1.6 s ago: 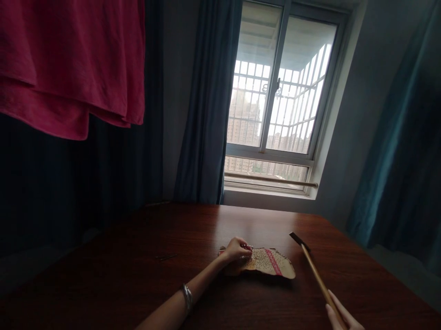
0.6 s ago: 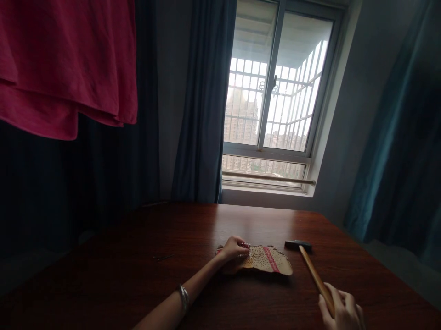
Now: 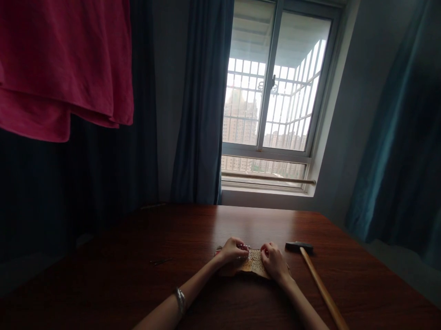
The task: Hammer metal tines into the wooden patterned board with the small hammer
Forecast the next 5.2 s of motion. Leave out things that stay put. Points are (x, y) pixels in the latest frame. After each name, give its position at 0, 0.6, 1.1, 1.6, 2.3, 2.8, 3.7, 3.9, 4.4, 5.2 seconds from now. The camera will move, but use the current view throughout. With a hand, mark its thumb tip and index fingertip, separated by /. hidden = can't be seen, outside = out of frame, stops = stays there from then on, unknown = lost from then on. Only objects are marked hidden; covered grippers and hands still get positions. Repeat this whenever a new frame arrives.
thin metal tine: hidden hidden hidden hidden (215, 244) (258, 245) (251, 253) stops
left hand: (249, 253)/(248, 253) (247, 251)/(247, 234) (177, 234)/(176, 233) (171, 260)/(169, 264) (212, 251)/(213, 253) (256, 259)/(260, 258) (243, 242)/(246, 238) (242, 242)/(246, 238) (241, 244)/(246, 240) (251, 251)/(250, 247)
right hand: (264, 250)/(261, 252) (262, 255)/(260, 255) (273, 245)/(269, 244) (276, 248)/(271, 248) (266, 249)/(263, 250) (260, 249)/(258, 252) (255, 252)/(251, 253) (254, 252)/(250, 254) stops

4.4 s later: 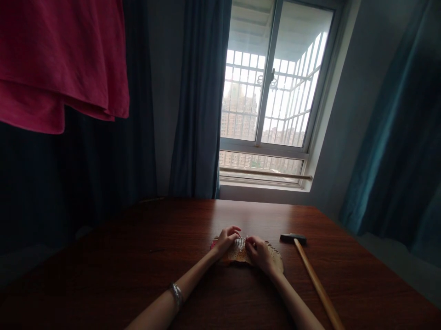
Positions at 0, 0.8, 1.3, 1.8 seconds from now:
left hand: (238, 236)/(242, 232) (247, 241)/(247, 238) stops

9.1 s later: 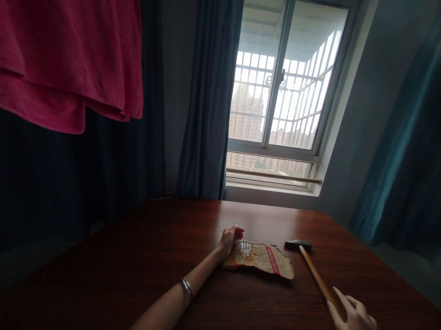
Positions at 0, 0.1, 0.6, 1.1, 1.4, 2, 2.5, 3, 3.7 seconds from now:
thin metal tine: hidden hidden hidden hidden hidden hidden hidden (171, 247) (249, 244)
left hand: (238, 226)/(243, 231) (237, 225)/(243, 231) (233, 222)/(242, 231) (231, 214)/(236, 222) (209, 228)/(199, 236) (169, 246)/(165, 249) (166, 252)/(167, 250) (167, 252)/(169, 249) (249, 249)/(243, 253)

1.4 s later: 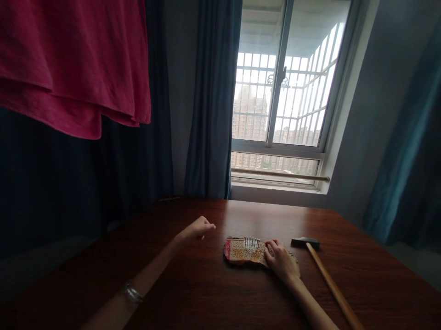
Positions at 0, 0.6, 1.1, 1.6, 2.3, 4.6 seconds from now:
thin metal tine: hidden hidden hidden (181, 243) (254, 239) (262, 244)
left hand: (216, 225)/(206, 232) (179, 242)/(176, 245) (176, 247)/(177, 246) (177, 247)/(180, 245) (255, 244)/(249, 248) (262, 242)/(262, 235)
right hand: (268, 248)/(266, 245) (268, 249)/(266, 246) (269, 249)/(266, 245) (268, 249)/(266, 245) (261, 242)/(257, 244) (263, 243)/(259, 245)

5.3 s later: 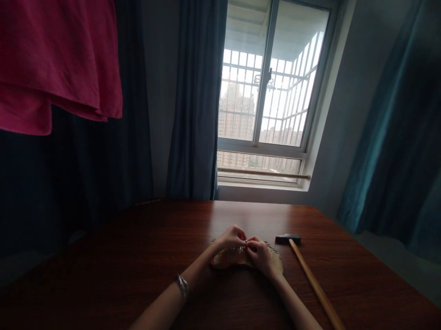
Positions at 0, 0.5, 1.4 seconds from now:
small hammer with wooden handle: (306, 270) (306, 270) (292, 258)
right hand: (248, 247)/(243, 249) (269, 249)/(266, 242) (307, 281)/(300, 277)

